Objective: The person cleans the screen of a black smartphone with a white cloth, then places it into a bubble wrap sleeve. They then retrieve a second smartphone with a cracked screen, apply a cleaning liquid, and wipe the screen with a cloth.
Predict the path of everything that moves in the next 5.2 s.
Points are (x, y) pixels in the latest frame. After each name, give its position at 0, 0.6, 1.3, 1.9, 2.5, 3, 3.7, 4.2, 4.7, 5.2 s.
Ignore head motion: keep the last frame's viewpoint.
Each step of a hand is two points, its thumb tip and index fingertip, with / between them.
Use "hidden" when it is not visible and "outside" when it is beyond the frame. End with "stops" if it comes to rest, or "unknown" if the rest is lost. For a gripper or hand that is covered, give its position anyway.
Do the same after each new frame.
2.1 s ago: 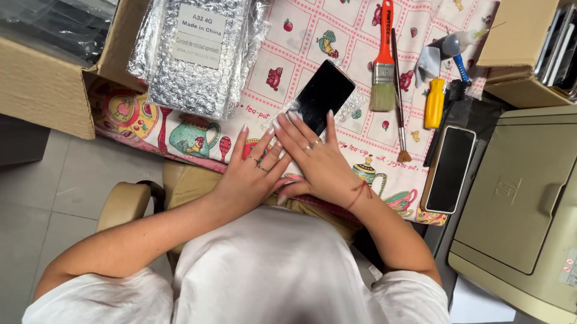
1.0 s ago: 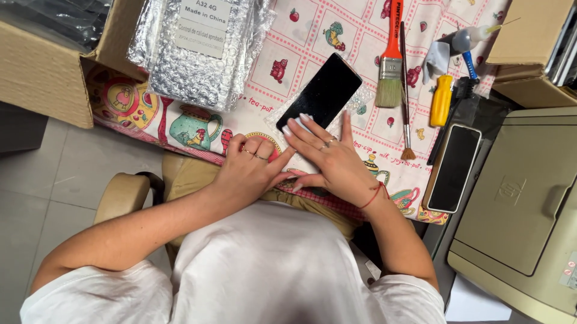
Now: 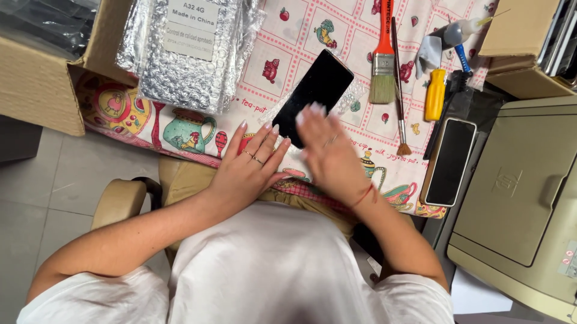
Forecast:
small white cloth, smudged: (312, 113) (293, 112) (300, 93) (346, 65) (365, 33) stops
small white cloth, folded: (429, 55) (429, 55) (429, 55) (429, 55) (431, 50) (404, 69) (338, 79) (324, 92) (311, 115) (306, 120)
left hand: (291, 171)/(290, 142) (291, 172)/(286, 144) (292, 170)/(289, 142) (297, 177)/(289, 142) (295, 176)/(295, 148) (290, 174)/(294, 150) (286, 161)/(301, 150) (286, 159)/(299, 150) stops
right hand: (297, 151)/(294, 119) (283, 144)/(277, 119) (290, 122)/(281, 97) (337, 84)/(327, 66) (418, 50)/(420, 37) (401, 76)/(401, 76) (327, 98)/(329, 81) (319, 111)/(316, 94) (306, 137)/(301, 119) (301, 143)/(294, 125)

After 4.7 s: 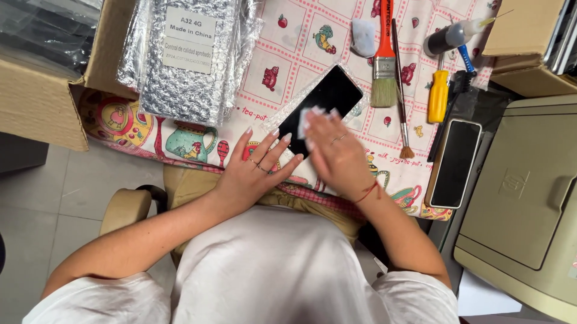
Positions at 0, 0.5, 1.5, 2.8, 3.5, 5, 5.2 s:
small white cloth, folded: (311, 122) (306, 127) (326, 106) (295, 114) (278, 123) (298, 110) (287, 133)
left hand: (288, 166)/(298, 157) (292, 165)/(299, 156) (289, 163)/(297, 155) (285, 162)/(290, 158) (282, 162)/(285, 160) (283, 159)/(294, 153) (286, 161)/(289, 156)
right hand: (307, 143)/(301, 126) (302, 149)/(295, 132) (320, 130)/(317, 109) (291, 134)/(282, 119) (275, 149)/(269, 129) (284, 133)/(285, 111) (283, 156)/(277, 135)

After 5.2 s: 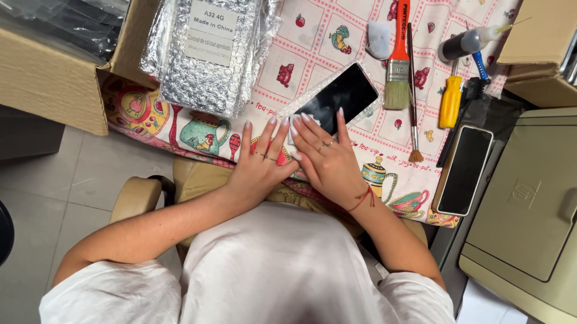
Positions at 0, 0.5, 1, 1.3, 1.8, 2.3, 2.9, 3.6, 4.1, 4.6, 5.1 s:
small white cloth, folded: (299, 129) (309, 145) (320, 141) (354, 107) (365, 97) (318, 142) (341, 124) (360, 107) (327, 133) (350, 111) (365, 92)
left hand: (296, 157)/(299, 152) (285, 152)/(299, 137) (286, 152)/(305, 139) (286, 151)/(305, 140) (288, 153)/(304, 139) (289, 152)/(303, 140) (293, 155)/(302, 140) (293, 156)/(302, 139) (294, 156)/(301, 140) (293, 157)/(301, 140) (291, 150)/(304, 138)
right hand: (294, 152)/(288, 131) (306, 169)/(302, 149) (316, 161)/(312, 143) (349, 126)/(346, 108) (355, 114)/(358, 96) (310, 169)/(310, 144) (307, 155)/(334, 122) (343, 126)/(352, 106) (306, 161)/(316, 134) (343, 123)/(343, 107) (353, 104)/(359, 88)

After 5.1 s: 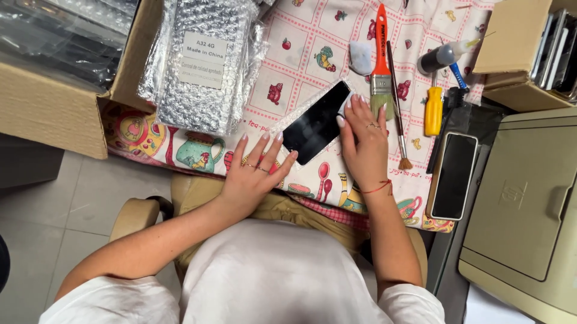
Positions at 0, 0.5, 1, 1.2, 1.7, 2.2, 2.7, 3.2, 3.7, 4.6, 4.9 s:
small white cloth, folded: (350, 108) (302, 154) (336, 115) (347, 98) (314, 134) (304, 147) (338, 85) (299, 145) (339, 85) (300, 148) (298, 141)
left hand: (283, 165)/(295, 153) (280, 162)/(290, 149) (278, 161)/(289, 150) (278, 160)/(288, 149) (274, 163)/(286, 149) (275, 162)/(286, 151) (277, 162)/(286, 151) (277, 162)/(286, 152) (276, 162)/(287, 151) (271, 166)/(284, 151) (269, 167)/(286, 148)
right hand: (339, 120)/(344, 104) (287, 181)/(293, 157) (325, 131)/(329, 116) (336, 113)/(341, 99) (291, 159)/(305, 133) (299, 167)/(295, 149) (329, 98)/(331, 83) (291, 169)/(289, 149) (332, 102)/(334, 86) (295, 170)/(291, 150) (287, 167)/(282, 147)

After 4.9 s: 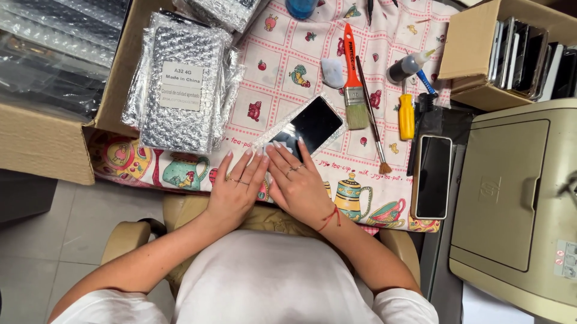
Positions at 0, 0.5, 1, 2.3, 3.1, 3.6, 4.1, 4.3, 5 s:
small white cloth, folded: (278, 151) (268, 144) (268, 144) (290, 163) (269, 140) (284, 158) (277, 144) (293, 159) (277, 143)
right hand: (269, 177)/(263, 158) (268, 170)/(258, 152) (272, 168)/(259, 147) (285, 191)/(284, 174) (271, 175)/(266, 148) (286, 191)/(279, 168) (276, 178)/(271, 152) (292, 193)/(288, 168) (269, 178)/(270, 150)

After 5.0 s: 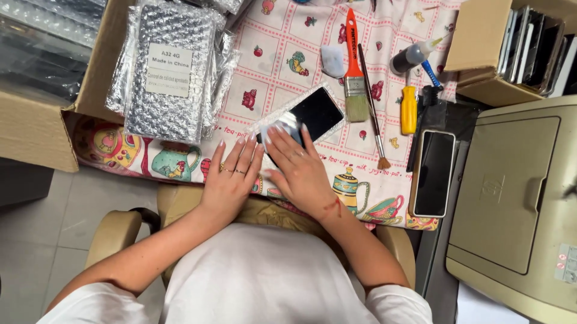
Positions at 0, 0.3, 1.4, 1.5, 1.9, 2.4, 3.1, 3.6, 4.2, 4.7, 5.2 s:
small white cloth, folded: (271, 134) (298, 140) (271, 135) (272, 139) (315, 90) (308, 126) (293, 148) (292, 138) (315, 106) (306, 172) (416, 224)
right hand: (261, 171)/(264, 142) (287, 169)/(291, 147) (264, 156)/(259, 144) (270, 163)/(265, 149) (303, 105)/(303, 93) (306, 143)/(304, 128) (295, 166)/(292, 152) (291, 158)/(290, 140) (306, 125)/(308, 113) (306, 182)/(306, 176) (436, 224)/(448, 208)

